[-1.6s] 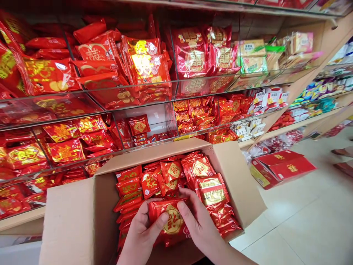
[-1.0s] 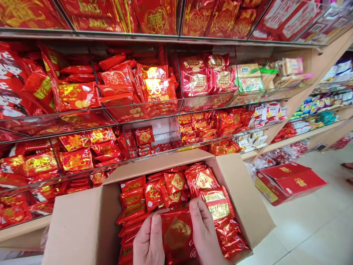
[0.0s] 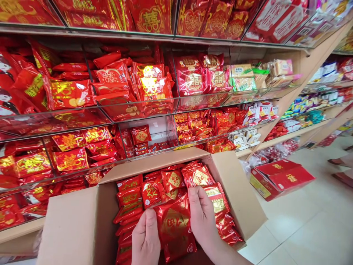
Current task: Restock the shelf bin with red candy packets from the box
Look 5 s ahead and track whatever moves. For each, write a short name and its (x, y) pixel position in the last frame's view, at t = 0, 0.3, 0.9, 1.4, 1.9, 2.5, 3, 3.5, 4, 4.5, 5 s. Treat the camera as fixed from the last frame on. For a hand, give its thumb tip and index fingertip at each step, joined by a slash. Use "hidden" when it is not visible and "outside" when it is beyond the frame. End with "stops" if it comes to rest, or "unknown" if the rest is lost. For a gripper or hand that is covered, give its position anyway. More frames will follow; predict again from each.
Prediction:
red candy packet with gold emblem: (174, 221) (169, 215) (159, 204) (153, 154) (140, 140) (140, 142) (139, 142) (137, 141) (139, 138) stops
red candy packet with gold emblem: hidden hidden (175, 239) (175, 239) hidden hidden hidden hidden hidden (167, 237) (167, 215)
left hand: (153, 211)/(161, 211) (177, 251)/(168, 196) (143, 192)/(146, 191) (103, 177)/(103, 174) (109, 174)/(113, 177) (110, 174)/(114, 177) (109, 174)/(114, 177) (108, 173)/(112, 176) (172, 235)/(171, 214) (161, 235)/(158, 229) (149, 200)/(156, 201)
right hand: (193, 188)/(192, 203) (164, 230)/(173, 233) (167, 208)/(164, 197) (155, 154)/(157, 151) (142, 137)/(143, 137) (142, 138)/(146, 136) (141, 140)/(145, 139) (139, 141)/(145, 135) (190, 227)/(186, 229) (189, 227)/(184, 219) (181, 189)/(182, 201)

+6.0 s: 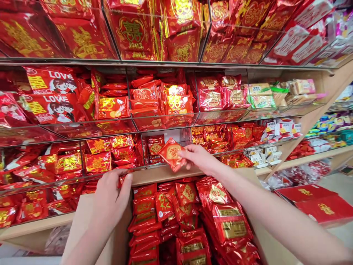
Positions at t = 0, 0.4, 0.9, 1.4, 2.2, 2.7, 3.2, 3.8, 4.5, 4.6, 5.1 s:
red candy packet with gold emblem: (173, 155) (157, 149) (156, 151) (154, 150) (158, 145) stops
red candy packet with gold emblem: (230, 223) (230, 223) (230, 223) (230, 223) (230, 223) (225, 218) (212, 191) (207, 210) (195, 197) (194, 200) (172, 147)
left hand: (134, 178)/(132, 175) (135, 178)/(136, 182) (136, 178)/(137, 181) (135, 178)/(137, 183) (155, 195)/(154, 185) (225, 210)/(217, 205) (196, 184)/(197, 182) (194, 193)/(193, 210) (179, 193)/(173, 182) (191, 206)/(185, 193) (139, 175)/(138, 178)
right hand: (177, 154)/(180, 158) (160, 146)/(161, 145) (159, 150)/(160, 144) (159, 155)/(156, 140) (246, 196)/(241, 192) (234, 230)/(233, 211) (228, 201)/(227, 190) (227, 193)/(223, 208) (202, 202)/(201, 198) (197, 213)/(199, 209) (176, 149)/(176, 149)

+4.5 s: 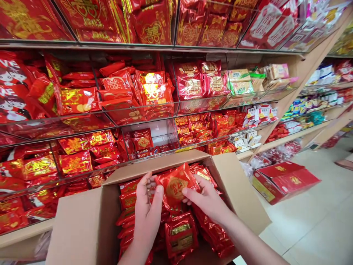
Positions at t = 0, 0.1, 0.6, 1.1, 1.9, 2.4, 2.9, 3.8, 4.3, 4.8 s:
red candy packet with gold emblem: (176, 186) (176, 189) (156, 141) (143, 145) stops
red candy packet with gold emblem: (173, 183) (173, 183) (173, 183) (173, 183) (173, 183) (173, 183) (171, 180) (173, 201) (168, 213) (149, 147)
left hand: (159, 185)/(154, 175) (171, 196)/(167, 184) (119, 172)/(120, 176) (120, 175)/(121, 180) (119, 175)/(120, 180) (168, 211)/(172, 199) (161, 189)/(162, 180) (161, 188)/(160, 192) (153, 198)/(153, 212) (106, 178)/(109, 174)
right hand: (181, 190)/(181, 186) (177, 201)/(179, 197) (157, 142)/(158, 142) (143, 143)/(144, 137) (145, 146)/(144, 136) (213, 192)/(209, 191) (207, 215)/(204, 215) (183, 193)/(184, 199) (180, 193)/(184, 207) (154, 142)/(159, 142)

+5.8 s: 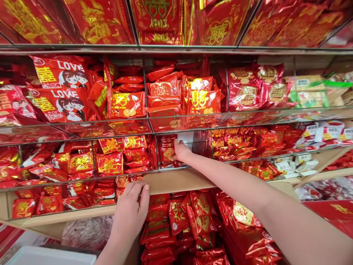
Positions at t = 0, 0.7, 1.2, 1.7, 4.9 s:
red candy packet with gold emblem: (168, 152) (178, 154) (178, 154) (178, 154) hidden
red candy packet with gold emblem: outside outside outside outside (168, 156)
right hand: (172, 160)/(174, 144) (271, 240)/(264, 232) (266, 263)/(262, 256) (247, 251)/(240, 233) (171, 153)/(173, 153)

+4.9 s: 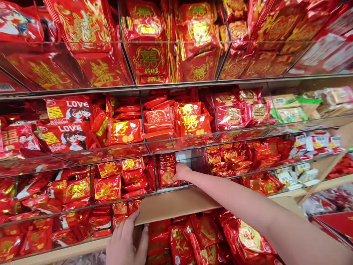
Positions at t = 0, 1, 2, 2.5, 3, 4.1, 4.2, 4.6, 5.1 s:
red candy packet with gold emblem: hidden outside outside outside outside hidden hidden (168, 174) (166, 176)
left hand: (144, 226)/(138, 211) (169, 250)/(175, 236) outside/(221, 262) outside (205, 253)/(202, 259) (147, 218)/(147, 211) stops
right hand: (171, 171)/(173, 171) (225, 208)/(222, 206) (249, 262)/(237, 258) outside outside unknown

